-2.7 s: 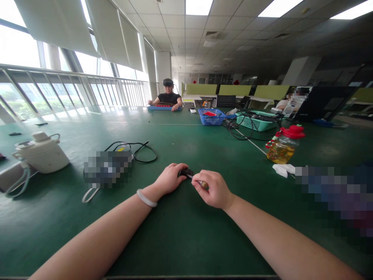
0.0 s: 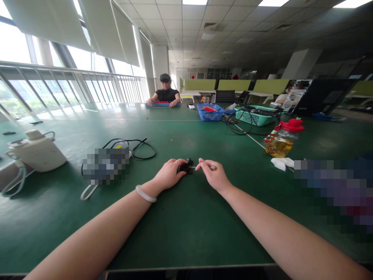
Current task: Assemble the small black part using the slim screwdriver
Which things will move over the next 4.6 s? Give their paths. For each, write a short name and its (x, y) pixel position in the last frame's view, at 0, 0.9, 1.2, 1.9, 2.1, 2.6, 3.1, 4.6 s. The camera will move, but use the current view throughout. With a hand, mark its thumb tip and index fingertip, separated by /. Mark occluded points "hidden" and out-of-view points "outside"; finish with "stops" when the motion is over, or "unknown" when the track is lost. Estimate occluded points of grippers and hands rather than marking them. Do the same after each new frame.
flat black cover: hidden hidden (180, 161) hidden hidden hidden (167, 161) hidden
left hand: (185, 172)/(187, 164) (184, 168)/(186, 160) (175, 161)/(181, 153) (179, 166)/(185, 161) (179, 165)/(183, 162) (182, 164)/(190, 164) (182, 167)/(191, 164) (188, 168)/(190, 156)
right hand: (200, 160)/(197, 171) (208, 157)/(205, 170) unknown

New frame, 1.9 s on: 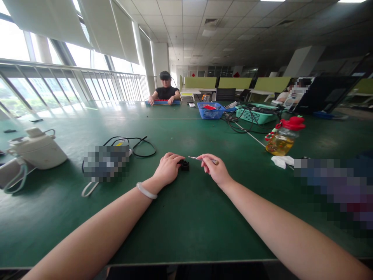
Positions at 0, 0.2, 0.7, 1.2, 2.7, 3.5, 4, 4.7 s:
left hand: (179, 164)/(185, 159) (179, 163)/(183, 160) (183, 162)/(190, 162) (182, 164)/(191, 162) (188, 166)/(190, 154) (187, 167)/(190, 155) (187, 166)/(191, 156) (189, 164)/(192, 155)

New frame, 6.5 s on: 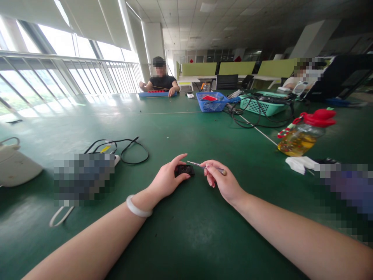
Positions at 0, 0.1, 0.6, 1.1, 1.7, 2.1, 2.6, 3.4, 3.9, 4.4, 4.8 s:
slim screwdriver: (207, 167) (207, 167) (207, 168) (207, 168) (207, 168) (208, 170) (206, 187) (201, 196) stops
left hand: (188, 176)/(187, 155) (187, 176)/(188, 155) (187, 176)/(188, 156) (187, 178)/(189, 157) (187, 178)/(188, 158) (186, 175)/(188, 160) (187, 174)/(190, 166) stops
right hand: (206, 165)/(201, 168) (206, 165)/(201, 168) (206, 165)/(201, 168) (205, 165)/(200, 168) (206, 166)/(200, 168) (203, 172)/(199, 171) (200, 190)/(200, 195) (196, 197)/(195, 199) (195, 197)/(196, 201) (195, 196)/(194, 198) (197, 194)/(194, 197)

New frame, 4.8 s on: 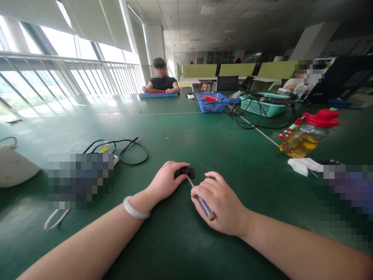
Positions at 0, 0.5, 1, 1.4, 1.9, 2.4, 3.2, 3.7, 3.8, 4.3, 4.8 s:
slim screwdriver: (200, 198) (200, 198) (200, 199) (201, 198) (201, 197) (201, 197) (203, 195) (203, 195) (203, 195) (205, 193) (202, 191)
right hand: (197, 197)/(194, 199) (196, 196)/(194, 198) (195, 197)/(193, 200) (196, 196)/(194, 199) (195, 195)/(188, 191) (194, 195)/(188, 188) (197, 192)/(193, 196) (198, 191)/(195, 196) (198, 192)/(195, 196) (199, 191)/(197, 195) (196, 188)/(194, 192)

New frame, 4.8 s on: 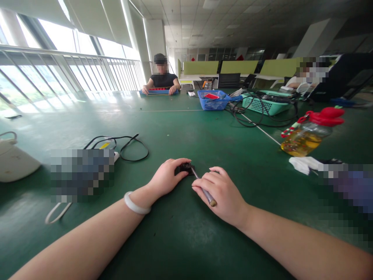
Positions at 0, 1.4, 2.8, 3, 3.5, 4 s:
slim screwdriver: (203, 187) (204, 183) (205, 185) (204, 183) (205, 182) (209, 169)
flat black cover: hidden hidden hidden hidden (186, 168) (178, 162)
left hand: (186, 172)/(190, 162) (186, 173)/(189, 154) (185, 174)/(190, 162) (186, 174)/(190, 162) (188, 177)/(192, 164) (184, 164)/(188, 155)
right hand: (197, 185)/(195, 189) (198, 183)/(194, 183) (202, 186)/(199, 187) (201, 184)/(200, 187) (200, 182)/(198, 184) (207, 174)/(201, 169)

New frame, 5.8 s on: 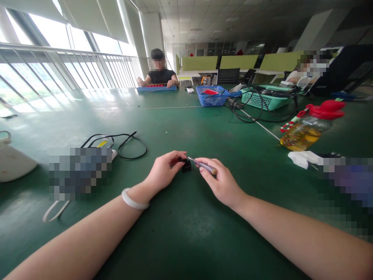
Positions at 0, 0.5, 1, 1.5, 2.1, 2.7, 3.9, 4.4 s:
slim screwdriver: (202, 165) (201, 165) (202, 166) (202, 166) (202, 165) (201, 165) (204, 163) (210, 171)
flat black cover: (169, 159) (167, 157) (167, 157) (167, 157) (167, 157) (172, 159) (185, 163) (181, 163)
left hand: (183, 163)/(185, 160) (186, 166)/(190, 160) (183, 166)/(190, 162) (185, 166)/(190, 162) (184, 166)/(191, 163) (171, 161)/(176, 149) (186, 170)/(194, 154) (185, 172)/(187, 151)
right hand: (201, 169)/(195, 161) (201, 169)/(195, 161) (201, 169)/(195, 161) (201, 169)/(195, 161) (201, 169)/(195, 161) (201, 168)/(195, 161) (203, 166)/(199, 159) (203, 173)/(201, 172)

